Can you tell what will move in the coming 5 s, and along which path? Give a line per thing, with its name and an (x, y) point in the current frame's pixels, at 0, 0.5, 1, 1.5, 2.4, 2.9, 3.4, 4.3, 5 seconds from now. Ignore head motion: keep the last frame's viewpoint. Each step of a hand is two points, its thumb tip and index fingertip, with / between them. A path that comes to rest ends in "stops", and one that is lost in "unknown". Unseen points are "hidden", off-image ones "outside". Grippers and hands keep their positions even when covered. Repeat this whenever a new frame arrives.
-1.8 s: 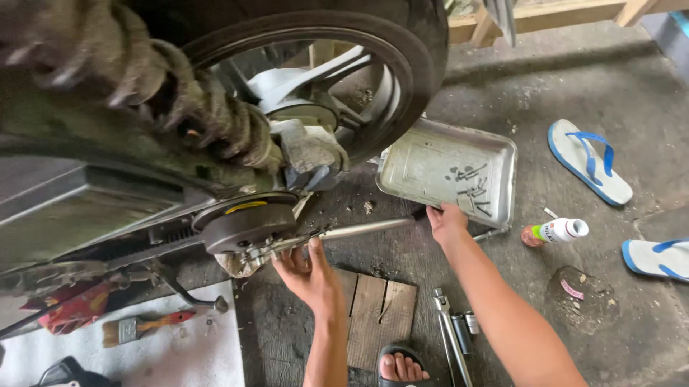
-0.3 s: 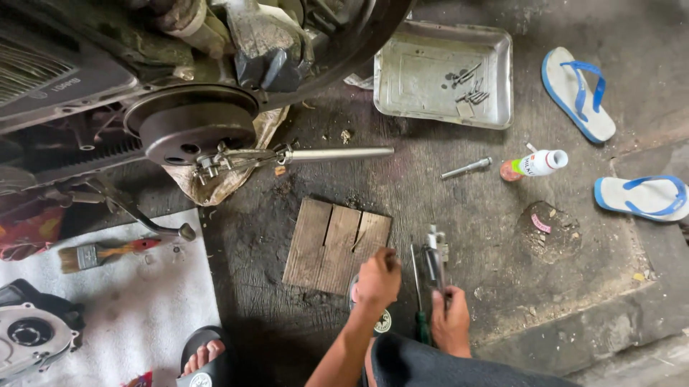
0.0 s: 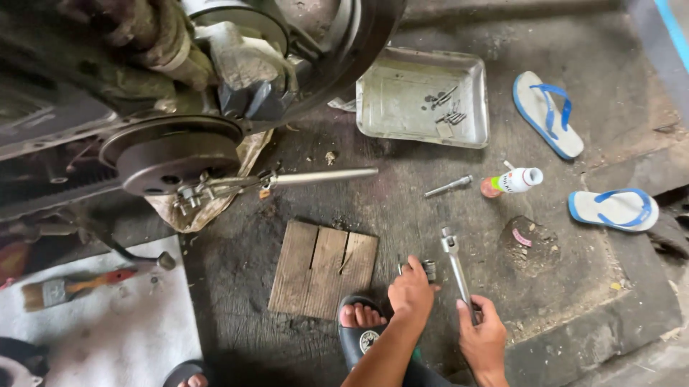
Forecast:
long steel breaker bar: (461, 282) (451, 305) outside outside outside outside (360, 269) (299, 337) outside
black deep socket: (409, 270) (349, 292) hidden outside outside hidden hidden hidden hidden
short chrome socket: (430, 270) (430, 270) hidden hidden hidden hidden (449, 354) (450, 288) hidden
left hand: (435, 286)/(409, 266) (348, 300)/(355, 279) outside outside outside (222, 344)/(227, 318) (294, 290)/(286, 287) (296, 293)/(294, 296) (235, 319)/(221, 326)
right hand: (462, 307)/(469, 300) (457, 299)/(441, 295) (297, 325)/(312, 322) (260, 295)/(292, 315) (201, 338)/(211, 325) (308, 323)/(292, 298) (434, 356)/(451, 340) (440, 295)/(464, 260) (396, 299)/(407, 293)

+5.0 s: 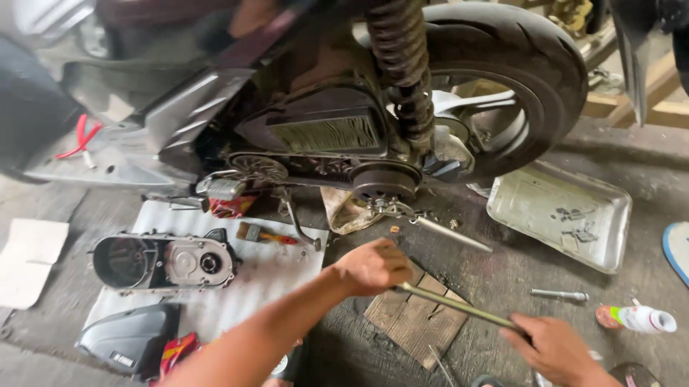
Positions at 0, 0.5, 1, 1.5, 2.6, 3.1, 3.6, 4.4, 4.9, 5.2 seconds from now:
long steel breaker bar: (474, 312) (504, 295) (502, 281) (528, 268) (523, 268) (520, 272) (502, 266) (463, 266) (447, 264) (460, 266)
black deep socket: hidden (387, 241) (390, 247) (401, 224) (391, 209) (387, 217) stops
left hand: (406, 274)/(399, 272) (388, 245)/(398, 242) (383, 251)/(381, 245) (390, 228)/(393, 227) (391, 214)/(393, 218) (377, 214)/(386, 218) (386, 214)/(387, 218) (401, 217)/(390, 217) (401, 219)/(390, 217) (402, 219)/(398, 223)
right hand: (505, 334)/(515, 337) (521, 304)/(540, 301) (558, 291)/(534, 280) (635, 283)/(579, 281) (628, 287)/(569, 275) (656, 292)/(604, 268) (573, 282)/(584, 283) (490, 279)/(497, 286) (466, 277)/(475, 285) (488, 280)/(497, 284)

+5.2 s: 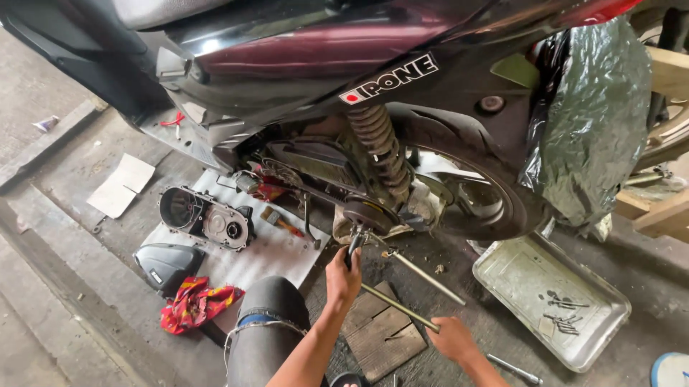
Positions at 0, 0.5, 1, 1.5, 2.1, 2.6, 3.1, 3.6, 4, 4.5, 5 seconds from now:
long steel breaker bar: (401, 307) (409, 321) (400, 315) (388, 304) (408, 315) (406, 307) (411, 304) (413, 308) (411, 308) (416, 322) (377, 285)
black deep socket: (353, 246) (352, 247) (353, 241) (354, 243) (353, 241) (352, 241) (354, 239) (354, 240) (353, 240) (357, 250) (280, 238)
left hand: (358, 252)/(357, 255) (350, 249)/(350, 252) (349, 242)/(354, 248) (348, 243)/(353, 248) (353, 242)/(353, 248) (353, 242)/(351, 248) (357, 243)/(348, 242) (358, 241)/(351, 242) (358, 242)/(352, 239) (358, 250)/(356, 268) (287, 206)/(286, 208)
right hand: (430, 330)/(437, 337) (455, 350)/(461, 350) (446, 344)/(459, 340) (437, 330)/(439, 322) (442, 344)/(464, 353) (441, 343)/(465, 358) (439, 320)/(465, 317) (445, 305)/(462, 310) (429, 313)/(457, 323) (434, 336)/(454, 348) (406, 300)/(417, 304)

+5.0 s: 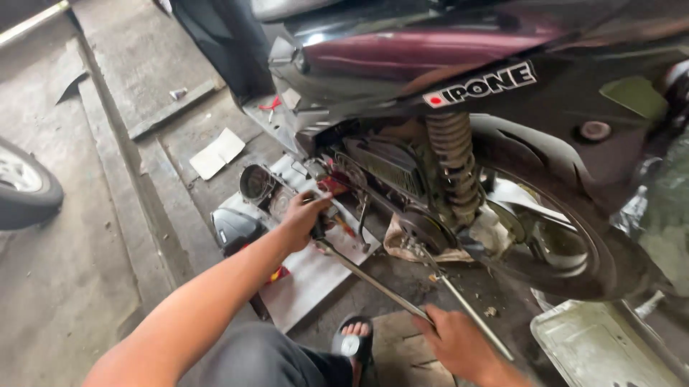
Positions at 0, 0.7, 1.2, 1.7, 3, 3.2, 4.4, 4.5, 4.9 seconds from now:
Y-shaped pulley holder tool: (420, 254) (420, 254) (420, 254) (420, 254) (420, 254) (408, 255) (382, 271) (367, 258) (359, 247)
chrome pipe handle: (477, 318) (477, 318) (477, 318) (477, 318) (477, 318) (431, 289) (425, 290) (421, 282) (421, 282)
long steel breaker bar: (385, 290) (343, 253) (332, 249) (376, 280) (376, 290) stops
black deep socket: (315, 224) (343, 248) (343, 251) (354, 252) (349, 242) stops
short chrome socket: hidden hidden hidden hidden (467, 386) (445, 302) (410, 286) (417, 289) hidden
left hand: (329, 196)/(327, 198) (338, 224)/(342, 233) (339, 229)/(342, 238) (359, 244)/(359, 244) (390, 256)/(393, 241) (394, 249)/(394, 241) (368, 257)/(370, 259) (360, 249)/(363, 252) (350, 249)/(351, 253)
right hand: (418, 322)/(428, 331) (384, 309)/(386, 315) (367, 297)/(371, 311) (407, 333)/(414, 341) (475, 378)/(461, 379) (424, 292)/(438, 282) (403, 296)/(407, 282) (413, 296)/(417, 288) (385, 271)/(390, 263)

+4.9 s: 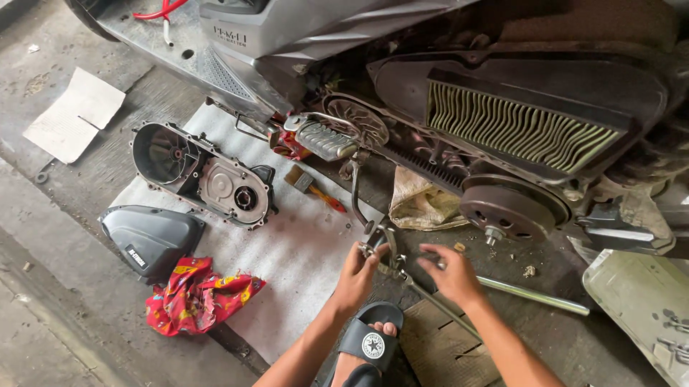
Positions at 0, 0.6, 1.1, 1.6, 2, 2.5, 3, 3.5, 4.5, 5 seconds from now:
Y-shaped pulley holder tool: (385, 245) (371, 240) (384, 246) (378, 251) (394, 248) (405, 245) (402, 243) (401, 243) (397, 241) (360, 188)
left hand: (377, 253)/(377, 258) (365, 250)/(371, 222) (382, 248)/(386, 242) (367, 250)/(369, 255) (385, 254)/(391, 237) (370, 249)/(376, 280) (374, 262)/(372, 254) (368, 251)/(379, 274) (352, 245)/(378, 274) (353, 176)/(353, 178)
right hand: (416, 264)/(418, 250) (400, 276)/(395, 263) (402, 289)/(394, 281) (412, 275)/(421, 264) (399, 262)/(393, 255) (409, 257)/(407, 255) (407, 256)/(406, 250) (407, 256)/(405, 252) (403, 253)/(401, 246) (361, 195)/(366, 193)

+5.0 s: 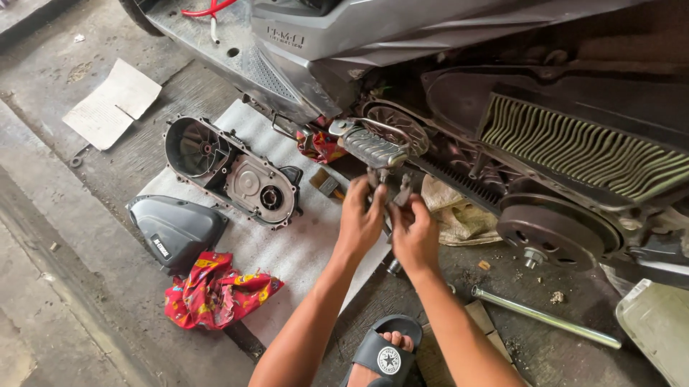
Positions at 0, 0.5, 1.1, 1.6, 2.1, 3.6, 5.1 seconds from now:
Y-shaped pulley holder tool: (390, 199) (392, 182) (396, 177) (397, 174) (405, 167) (414, 178) (400, 170)
chrome pipe handle: (547, 318) (547, 318) (547, 318) (547, 318) (547, 318) (458, 235) (429, 204)
left hand: (385, 186)/(383, 188) (380, 164)/(382, 152) (381, 168)/(365, 144) (385, 164)/(369, 156) (409, 174)/(405, 169) (423, 177)/(398, 165) (372, 170)/(372, 173)
right hand: (388, 206)/(393, 204) (398, 181)/(404, 183) (396, 182)/(401, 182) (400, 177)/(408, 179) (411, 169)/(420, 168) (454, 247)/(462, 239) (428, 210)/(430, 200)

